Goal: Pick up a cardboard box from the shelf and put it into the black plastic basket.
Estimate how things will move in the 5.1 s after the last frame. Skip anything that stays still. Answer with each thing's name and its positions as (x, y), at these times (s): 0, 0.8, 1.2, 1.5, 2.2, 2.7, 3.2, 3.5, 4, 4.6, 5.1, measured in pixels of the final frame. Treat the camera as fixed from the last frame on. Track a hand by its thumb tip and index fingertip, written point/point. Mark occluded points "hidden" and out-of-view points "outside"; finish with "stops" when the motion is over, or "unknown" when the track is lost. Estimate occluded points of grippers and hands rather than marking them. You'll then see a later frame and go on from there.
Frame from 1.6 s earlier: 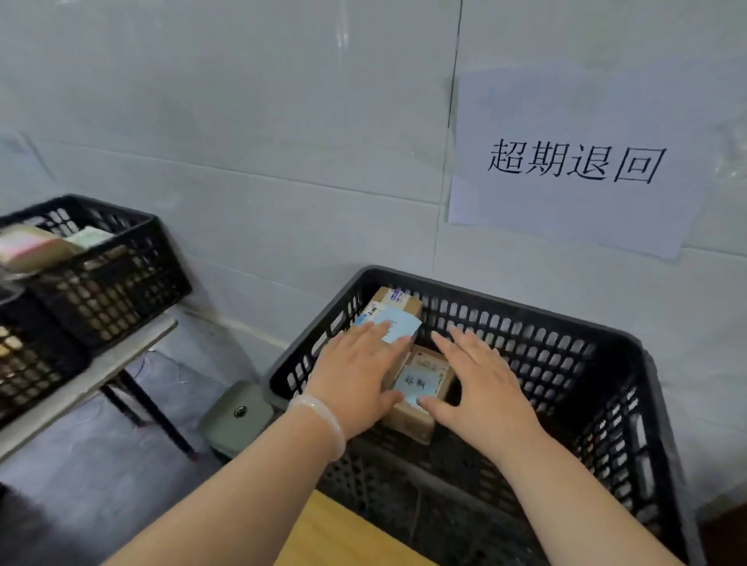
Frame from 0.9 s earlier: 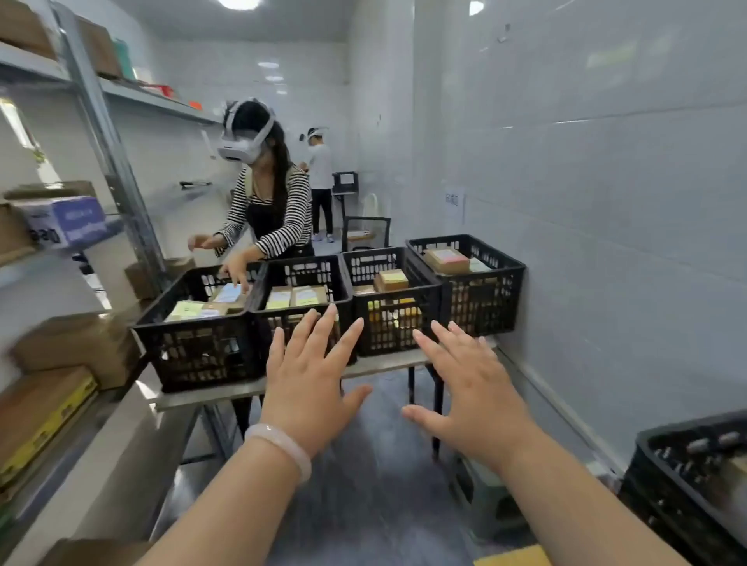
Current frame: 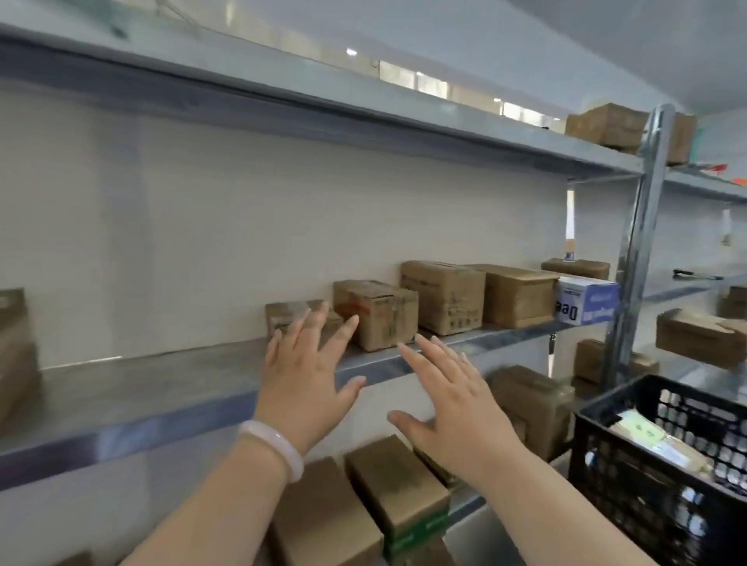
small flat cardboard box with white label: (292, 320) (317, 326) (309, 304) (306, 304) (263, 305) (248, 330) (251, 343) stops
red-striped cardboard box with blue note: (376, 313) (376, 313) (376, 313) (376, 313) (376, 313) (376, 313) (376, 313) (376, 313) (381, 312) (391, 287) (392, 283)
left hand: (364, 370)/(353, 310) (312, 313)/(293, 313) (309, 312)/(282, 294) (281, 313)/(274, 306) (240, 305)/(222, 292) (238, 327)/(228, 305) (256, 303)/(248, 284) (356, 310)/(346, 282) (391, 299)/(372, 281) (410, 308)/(404, 277) (424, 299)/(397, 276)
right hand: (387, 409)/(398, 337) (386, 372)/(381, 320) (352, 332)/(366, 284) (318, 306)/(330, 286) (279, 329)/(293, 284) (255, 342)/(262, 315) (287, 321)/(292, 279) (370, 292)/(380, 261) (405, 290)/(406, 278) (425, 289)/(411, 273) (423, 317)/(419, 275)

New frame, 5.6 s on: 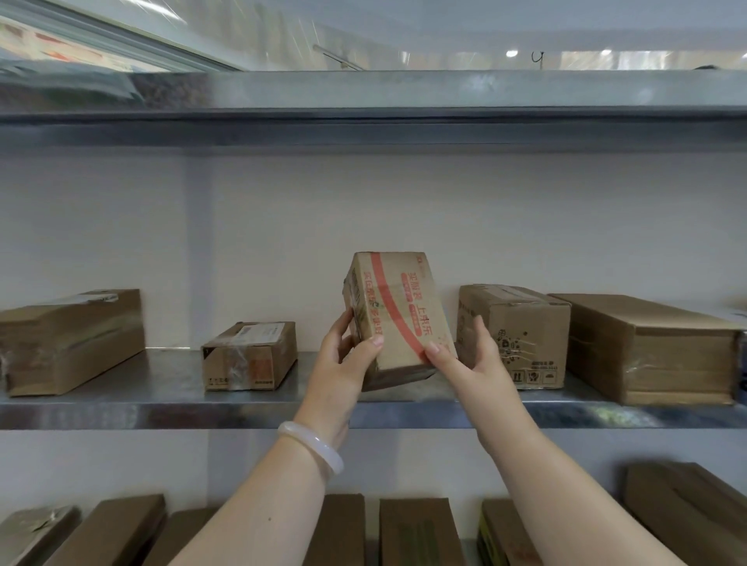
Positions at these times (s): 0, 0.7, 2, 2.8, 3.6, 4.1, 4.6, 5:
red-striped cardboard box with blue note: (397, 319) (380, 313) hidden hidden hidden hidden hidden hidden
left hand: (383, 339)/(360, 305) (401, 350)/(354, 303) unknown
right hand: (428, 340)/(472, 307) (418, 357)/(416, 318) unknown

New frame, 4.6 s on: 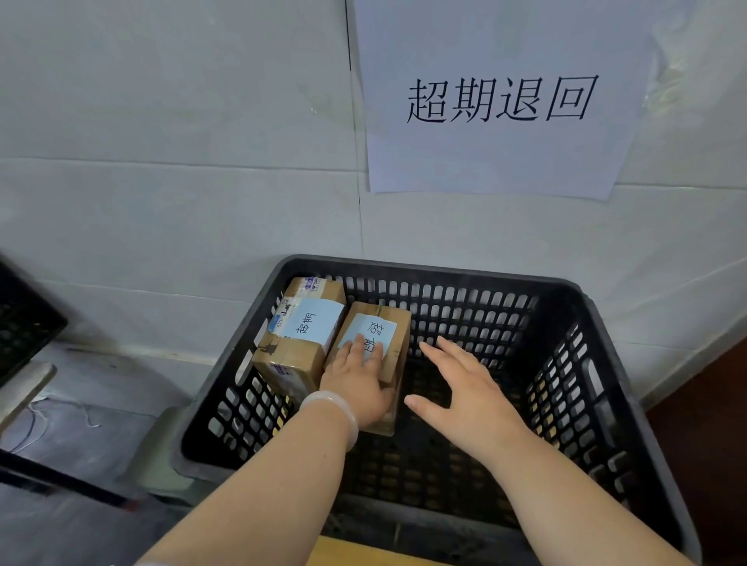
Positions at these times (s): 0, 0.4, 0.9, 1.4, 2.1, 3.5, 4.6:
left hand: (390, 383)/(379, 335) (371, 369)/(359, 306) outside unknown
right hand: (406, 393)/(424, 333) (385, 411)/(402, 329) outside unknown

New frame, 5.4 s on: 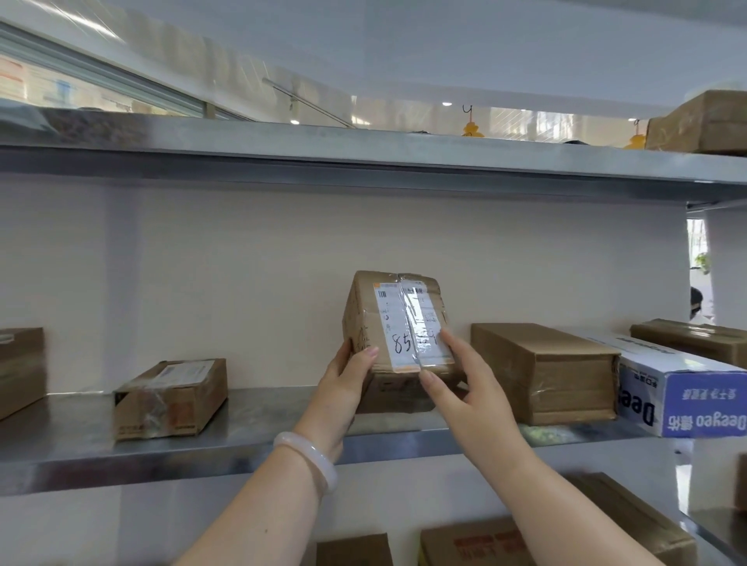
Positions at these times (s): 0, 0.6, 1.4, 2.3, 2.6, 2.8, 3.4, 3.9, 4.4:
cardboard box with black cartoon print: (397, 338) (361, 374) (353, 370) stops
plain cardboard box with green note: (546, 371) (546, 371) (546, 371) (553, 377) (548, 380) (549, 350) (540, 324) (543, 317) (524, 327)
left hand: (377, 349)/(384, 334) (346, 364)/(341, 332) (482, 358)/(477, 305) (533, 362)/(525, 341) (537, 348)/(521, 343) (545, 355)/(531, 330) (598, 352)/(493, 311) (529, 344)/(499, 317) (544, 352)/(477, 321)
right hand: (420, 375)/(435, 332) (385, 359)/(392, 323) (477, 320)/(484, 285) (588, 329)/(588, 320) (573, 344)/(569, 355) (589, 336)/(582, 326) (594, 350)/(586, 321) (580, 348)/(589, 320) (559, 365)/(556, 324)

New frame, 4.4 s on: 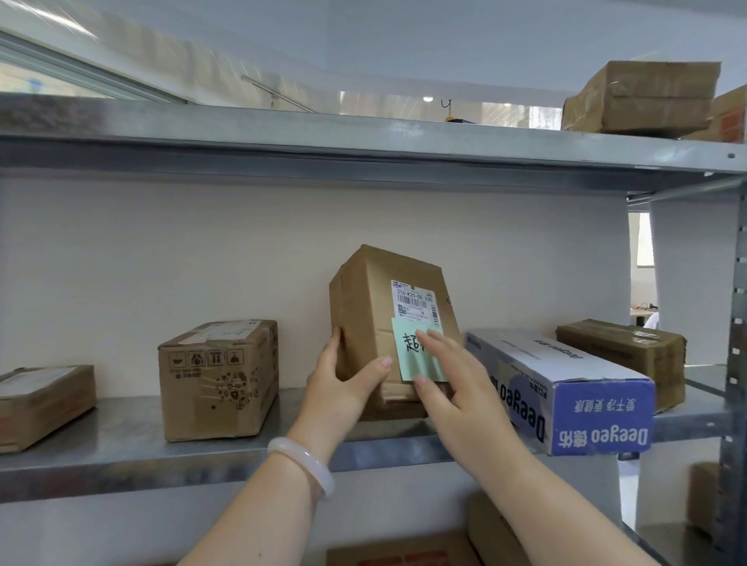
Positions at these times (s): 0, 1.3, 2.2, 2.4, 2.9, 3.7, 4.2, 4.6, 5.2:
plain cardboard box with green note: (394, 330) (544, 462) hidden hidden hidden hidden hidden hidden hidden
left hand: (398, 359)/(350, 323) (519, 529)/(491, 399) unknown
right hand: (417, 374)/(415, 327) outside unknown

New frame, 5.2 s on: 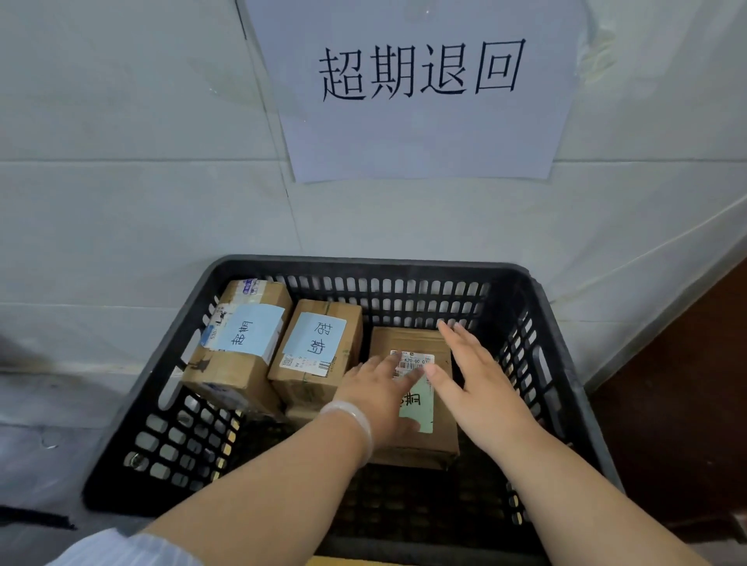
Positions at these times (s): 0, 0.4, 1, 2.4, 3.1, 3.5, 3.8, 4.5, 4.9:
left hand: (417, 419)/(420, 358) (314, 403)/(295, 327) unknown
right hand: (426, 361)/(439, 316) (344, 416)/(354, 321) unknown

